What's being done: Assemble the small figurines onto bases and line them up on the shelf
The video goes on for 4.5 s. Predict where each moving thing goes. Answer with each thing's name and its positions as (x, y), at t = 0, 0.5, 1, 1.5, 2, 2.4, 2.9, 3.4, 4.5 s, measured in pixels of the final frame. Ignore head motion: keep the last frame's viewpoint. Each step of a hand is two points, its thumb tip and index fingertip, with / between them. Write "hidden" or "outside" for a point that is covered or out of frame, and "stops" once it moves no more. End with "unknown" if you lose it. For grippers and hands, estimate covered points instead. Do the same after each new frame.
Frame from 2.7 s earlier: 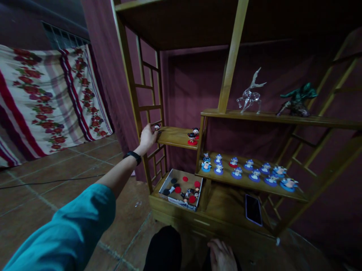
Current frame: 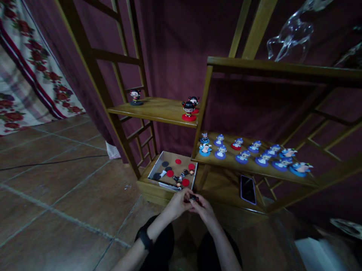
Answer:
small black-haired doll figurine: (193, 198) (194, 198) (196, 196) (198, 197) (200, 201) (198, 200) (198, 202) (197, 204) (197, 206)
round black base: (157, 177) (162, 181) (169, 186) (180, 194) (189, 202) (190, 200) (190, 201) (190, 201) (190, 205)
left hand: (194, 205)/(194, 196) (160, 177)/(163, 174) (162, 174)/(163, 172) (176, 199)/(178, 192) (186, 204)/(188, 202) (187, 201)/(189, 200) (188, 200)/(189, 201) (188, 200)/(188, 202) (190, 203)/(187, 206)
right hand: (193, 200)/(190, 196) (192, 199)/(192, 196) (194, 198)/(193, 195) (199, 201)/(199, 196) (199, 205)/(199, 196) (197, 203)/(199, 195) (196, 205)/(197, 197) (196, 206)/(195, 198) (196, 207)/(194, 200)

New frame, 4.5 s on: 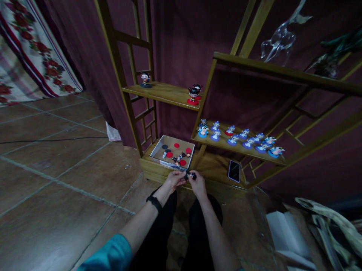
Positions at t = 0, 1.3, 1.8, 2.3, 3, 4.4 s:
round black base: (186, 175) (185, 177) (185, 176) (186, 176) (192, 180) hidden
left hand: (187, 173)/(184, 176) (185, 174)/(184, 174) (184, 173)/(185, 174) (185, 173)/(186, 174) (190, 177)/(191, 175) (192, 181)/(190, 179)
right hand: (191, 177)/(190, 172) (189, 177)/(190, 168) (188, 177)/(187, 171) (190, 177)/(188, 172) (197, 181)/(195, 176) (193, 181)/(192, 177)

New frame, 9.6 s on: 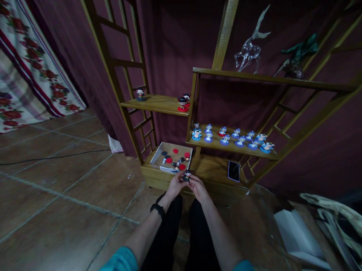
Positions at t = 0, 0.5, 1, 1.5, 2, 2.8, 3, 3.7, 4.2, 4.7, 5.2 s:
left hand: (188, 184)/(185, 172) (188, 185)/(188, 179) (188, 183)/(189, 178) (189, 184)/(189, 179) (188, 184)/(188, 176) (188, 184)/(187, 176) (188, 184)/(186, 175) (188, 183)/(189, 177) stops

